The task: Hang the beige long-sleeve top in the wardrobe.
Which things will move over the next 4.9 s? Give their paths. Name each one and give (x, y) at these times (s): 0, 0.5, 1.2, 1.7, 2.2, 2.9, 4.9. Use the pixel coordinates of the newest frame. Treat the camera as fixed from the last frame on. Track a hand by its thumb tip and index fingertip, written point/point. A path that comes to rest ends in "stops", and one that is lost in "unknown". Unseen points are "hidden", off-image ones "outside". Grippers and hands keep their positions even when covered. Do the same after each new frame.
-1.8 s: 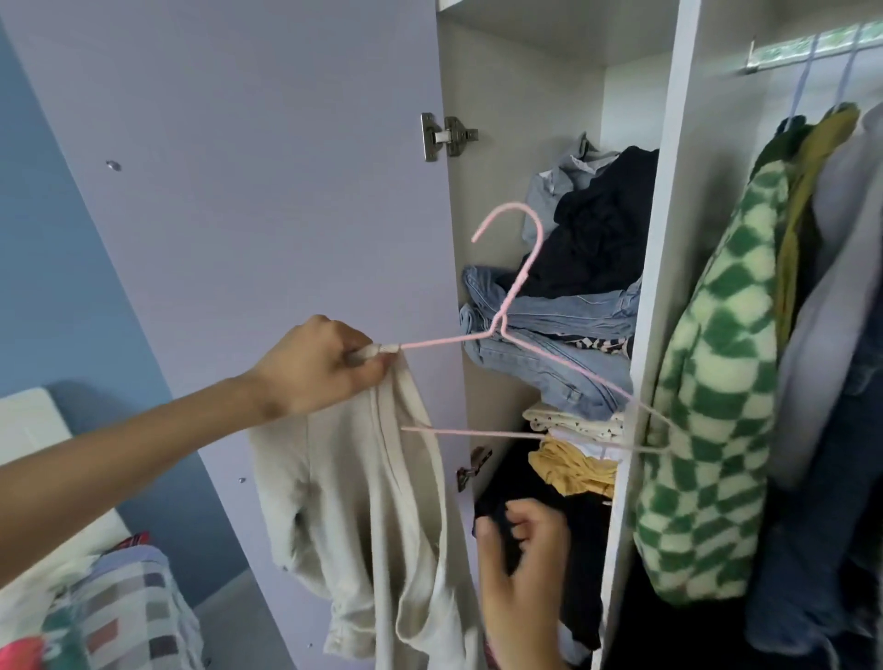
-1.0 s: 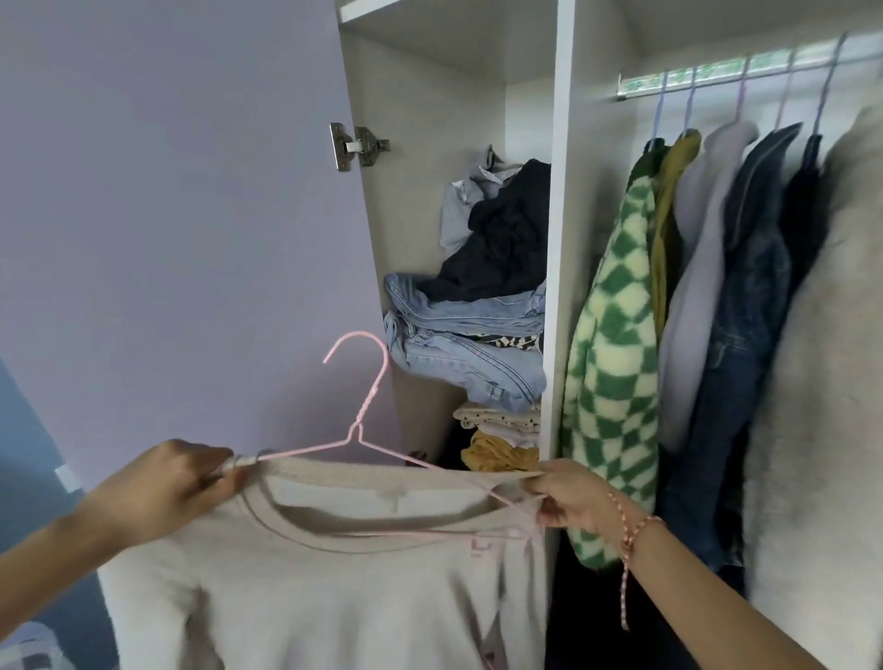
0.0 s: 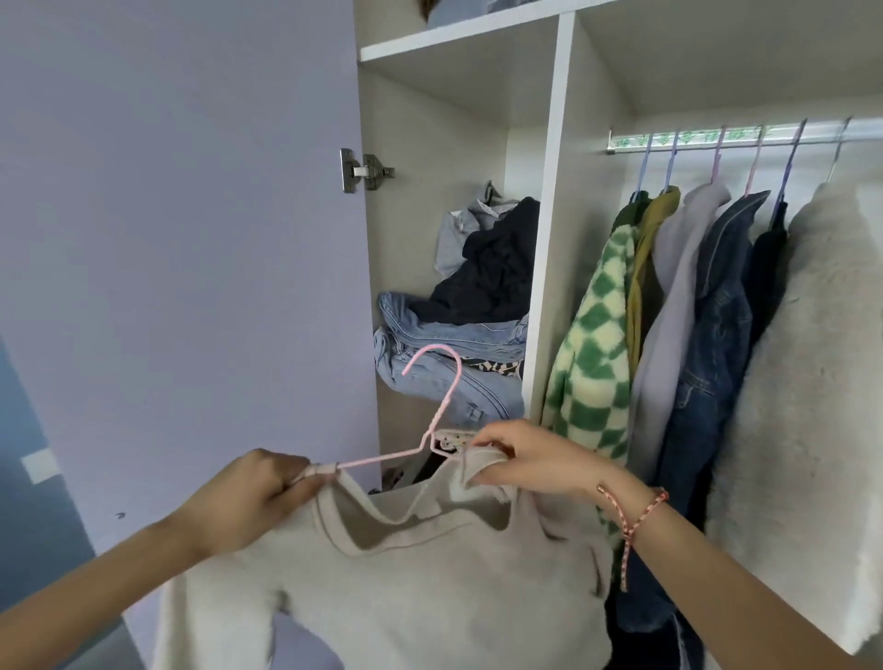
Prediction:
beige long-sleeve top: (407, 594) (429, 551) (434, 563) (466, 598) (445, 590) (555, 614) outside
pink wire hanger: (429, 439) (446, 374) (489, 355) (478, 404) (444, 365) (577, 398) outside
left hand: (328, 472)/(275, 496) (343, 423)/(294, 441) (315, 423)/(265, 438) (363, 452)/(344, 463) (326, 422)/(344, 416) (379, 433)/(383, 447) unknown
right hand: (474, 477)/(464, 454) (518, 386)/(520, 387) (530, 381)/(528, 398) (525, 425)/(517, 439) (577, 410)/(577, 421) (546, 375)/(544, 403) outside

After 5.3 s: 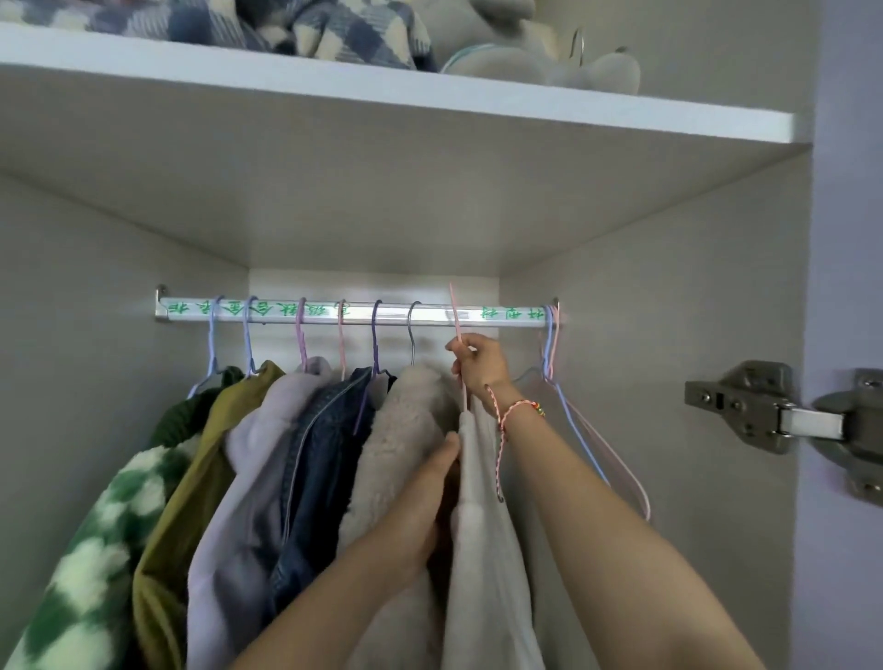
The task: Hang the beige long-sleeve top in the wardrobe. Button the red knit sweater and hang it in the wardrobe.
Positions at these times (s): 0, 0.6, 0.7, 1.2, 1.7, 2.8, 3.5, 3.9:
beige long-sleeve top: (486, 566) (457, 599) (457, 599) hidden hidden hidden hidden hidden
left hand: (446, 428)/(475, 434) (449, 485)/(462, 516) (361, 510)/(395, 529) unknown
right hand: (456, 347)/(445, 352) (361, 373)/(356, 351) (242, 416)/(234, 405) unknown

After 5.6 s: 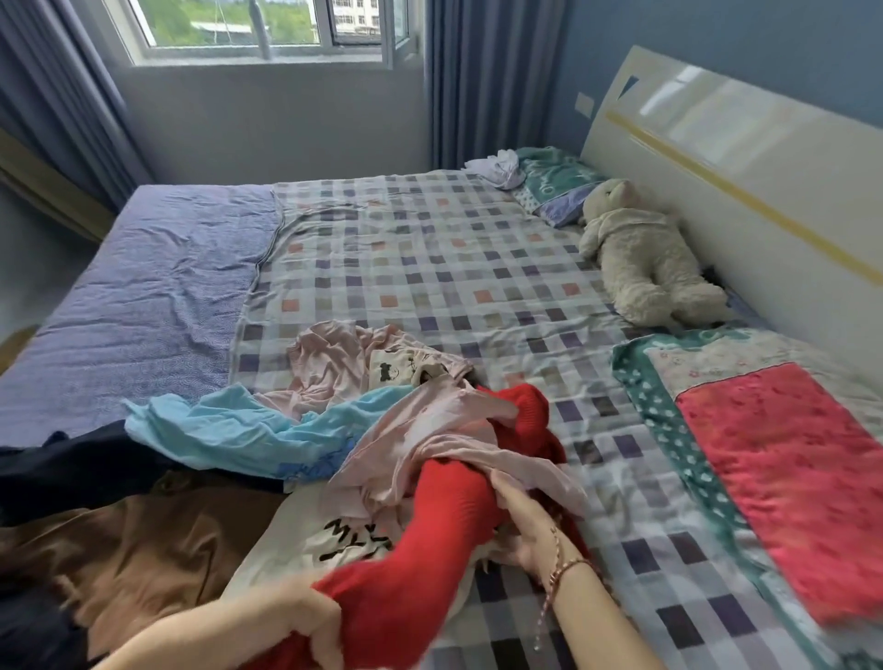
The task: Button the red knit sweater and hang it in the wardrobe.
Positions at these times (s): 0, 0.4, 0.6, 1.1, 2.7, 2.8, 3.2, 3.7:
red knit sweater with gingham trim: (421, 560) (432, 558) (423, 554) (394, 540) (497, 535) (498, 539) (545, 511) (617, 574)
left hand: outside (408, 646)/(393, 642) unknown
right hand: (471, 468)/(472, 492) (508, 436)/(506, 443) unknown

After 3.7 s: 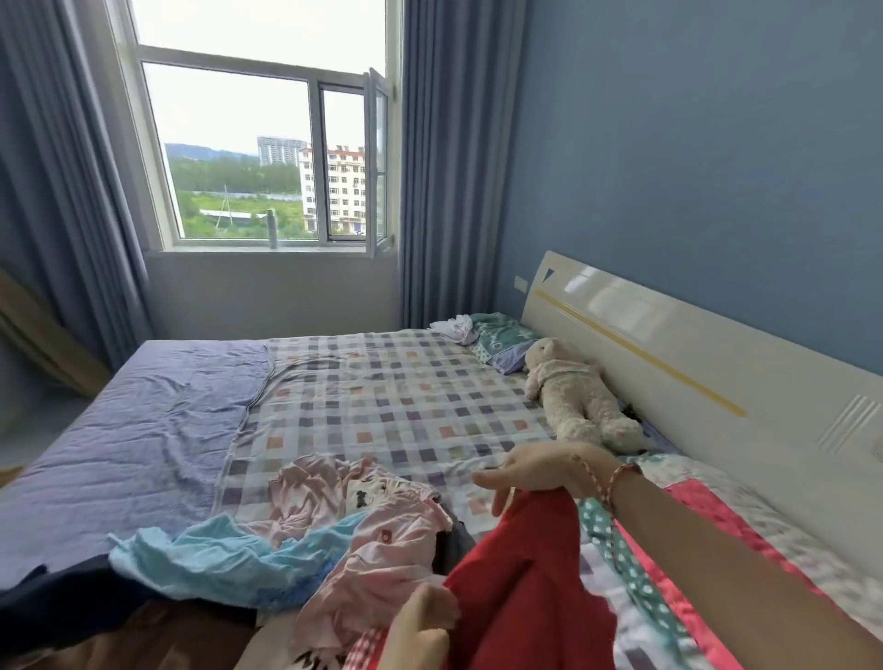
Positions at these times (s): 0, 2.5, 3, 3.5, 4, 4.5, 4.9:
red knit sweater with gingham trim: (531, 601) (301, 616) (296, 633) (296, 627) (294, 621) (285, 616) (286, 619)
left hand: (467, 632)/(460, 612) (197, 527)/(194, 533) (270, 568)/(279, 585) (264, 619)/(267, 621) (266, 573)/(270, 577) (270, 535)/(267, 558) (268, 556)/(276, 559)
right hand: (467, 478)/(491, 510) (404, 516)/(400, 512) (306, 579)/(303, 570) (317, 552)/(321, 552) (301, 556)/(309, 564) (283, 573)/(289, 568) (294, 557)/(295, 551)

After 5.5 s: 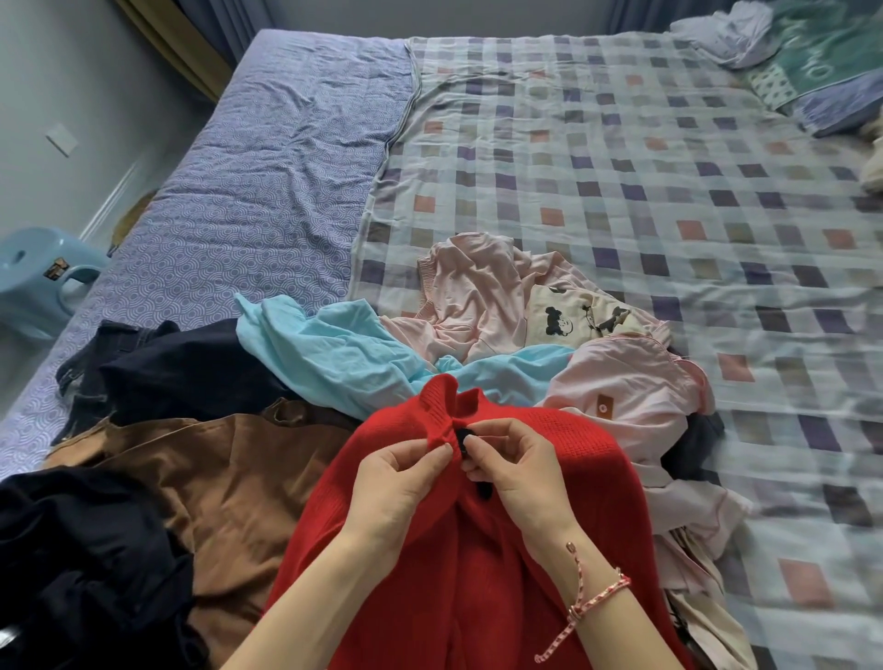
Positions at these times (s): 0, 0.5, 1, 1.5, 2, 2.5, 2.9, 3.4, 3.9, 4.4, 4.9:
red knit sweater with gingham trim: (462, 560) (461, 559) (454, 579) (453, 647) (452, 651) (451, 654) (449, 655) (451, 650) (452, 664) (435, 652) (454, 601)
left hand: (454, 452)/(460, 446) (374, 413)/(387, 405) (307, 443)/(310, 458) (418, 580)/(426, 568) (448, 566)/(429, 578) (427, 553)/(432, 547) (426, 550)/(444, 567) (441, 574)/(440, 573) (443, 574)/(447, 567) (426, 552)/(428, 568) (387, 552)/(382, 481)
right hand: (464, 441)/(466, 433) (497, 430)/(492, 425) (531, 487)/(525, 482) (447, 570)/(448, 553) (444, 567)/(438, 567) (450, 556)/(443, 557) (448, 555)/(444, 555) (449, 563)/(438, 553) (435, 539)/(437, 550) (450, 559)/(451, 573) (547, 498)/(549, 473)

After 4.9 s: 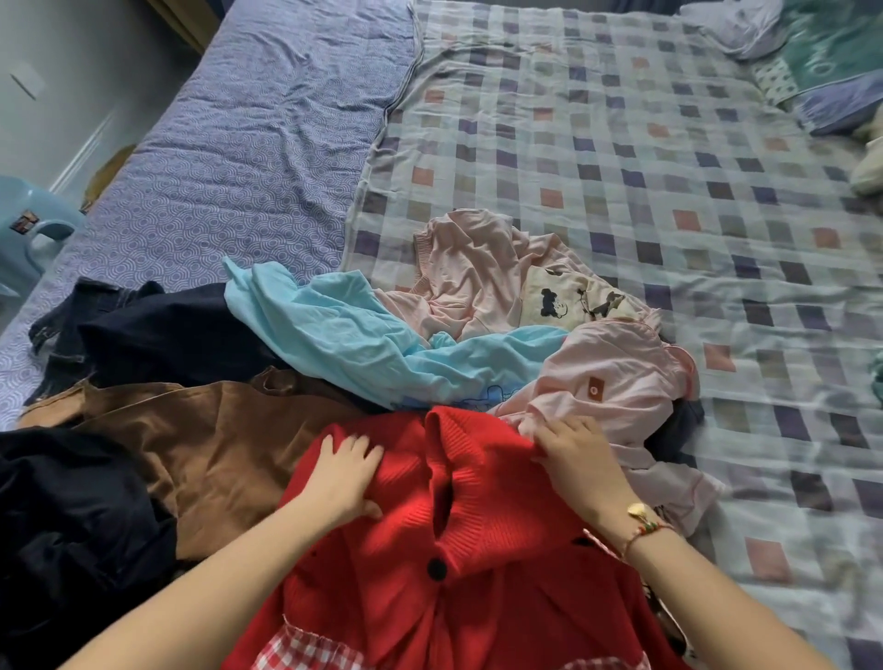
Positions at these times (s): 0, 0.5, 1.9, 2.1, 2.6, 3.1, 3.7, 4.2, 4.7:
red knit sweater with gingham trim: (441, 566) (484, 494) (463, 477) (464, 477) (468, 477) (465, 477) (462, 481) (456, 477) (452, 483)
left hand: (376, 519)/(373, 452) (321, 339)/(332, 353) (449, 410)/(450, 435) (454, 412)/(448, 440) (456, 425)/(467, 426) (462, 432)/(465, 429) (461, 434)/(462, 432) (461, 428)/(463, 432) (453, 416)/(460, 427)
right hand: (536, 472)/(539, 447) (654, 354)/(666, 366) (461, 423)/(465, 442) (461, 428)/(465, 447) (467, 427)/(467, 437) (468, 433)/(467, 446) (457, 415)/(475, 448) (475, 418)/(479, 450) (475, 419)/(468, 450)

